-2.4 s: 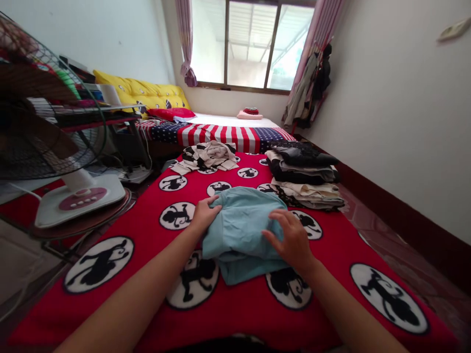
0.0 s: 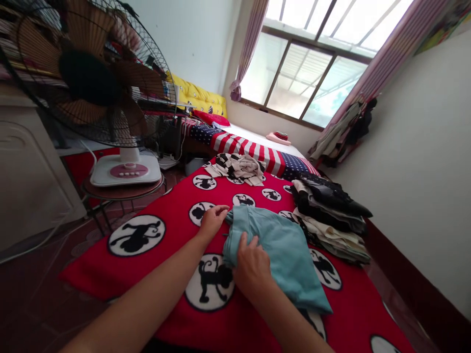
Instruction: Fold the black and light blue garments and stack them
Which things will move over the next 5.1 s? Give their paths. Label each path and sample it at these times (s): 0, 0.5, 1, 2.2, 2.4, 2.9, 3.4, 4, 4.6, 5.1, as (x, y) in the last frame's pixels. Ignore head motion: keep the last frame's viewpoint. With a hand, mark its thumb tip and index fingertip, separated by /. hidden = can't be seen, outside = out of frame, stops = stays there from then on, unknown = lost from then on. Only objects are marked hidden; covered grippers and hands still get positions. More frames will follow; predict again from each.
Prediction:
light blue hoodie: (278, 255) (277, 229) (261, 215) (253, 247) (251, 247) (248, 252) (249, 242) (254, 240) (252, 239) (267, 244)
left hand: (227, 211)/(230, 208) (224, 203)/(224, 203) (210, 192)/(218, 198) (255, 220)/(255, 207) (256, 212)/(256, 199) (249, 202)/(248, 199) (251, 221)/(253, 211) (227, 219)/(219, 208) (225, 208)/(228, 202) (231, 211)/(241, 212)
right hand: (237, 267)/(243, 234) (288, 204)/(287, 199) (294, 246)/(285, 243) (291, 237)/(282, 231) (289, 224)/(285, 230) (275, 212)/(275, 211) (268, 223)/(267, 213) (299, 271)/(300, 262) (287, 241)/(287, 231) (242, 219)/(246, 219)

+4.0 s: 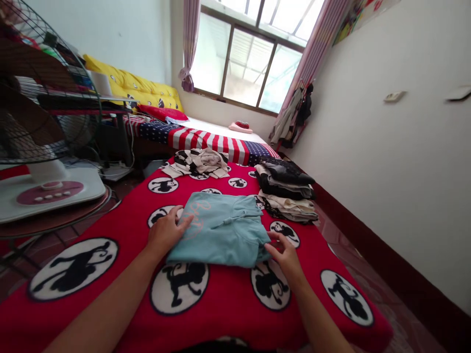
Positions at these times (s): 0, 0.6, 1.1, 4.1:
light blue hoodie: (222, 228) (215, 229) (231, 227) (286, 168)
left hand: (192, 216)/(183, 207) (186, 206)/(190, 199) (192, 208)/(206, 206) (214, 216)/(220, 217)
right hand: (265, 243)/(265, 235) (249, 221)/(248, 212) (207, 212)/(211, 212) (279, 167)/(285, 164)

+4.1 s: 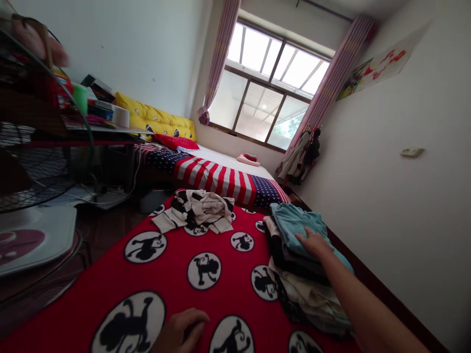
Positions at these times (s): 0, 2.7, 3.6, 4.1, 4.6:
light blue hoodie: (305, 233) (316, 246) stops
black and white striped garment: (197, 211) (237, 348) outside outside outside
left hand: (205, 324)/(212, 324) (180, 335)/(188, 314) (195, 348)/(204, 310) outside/(129, 346) outside/(126, 343)
right hand: (297, 232)/(303, 227) outside outside outside outside

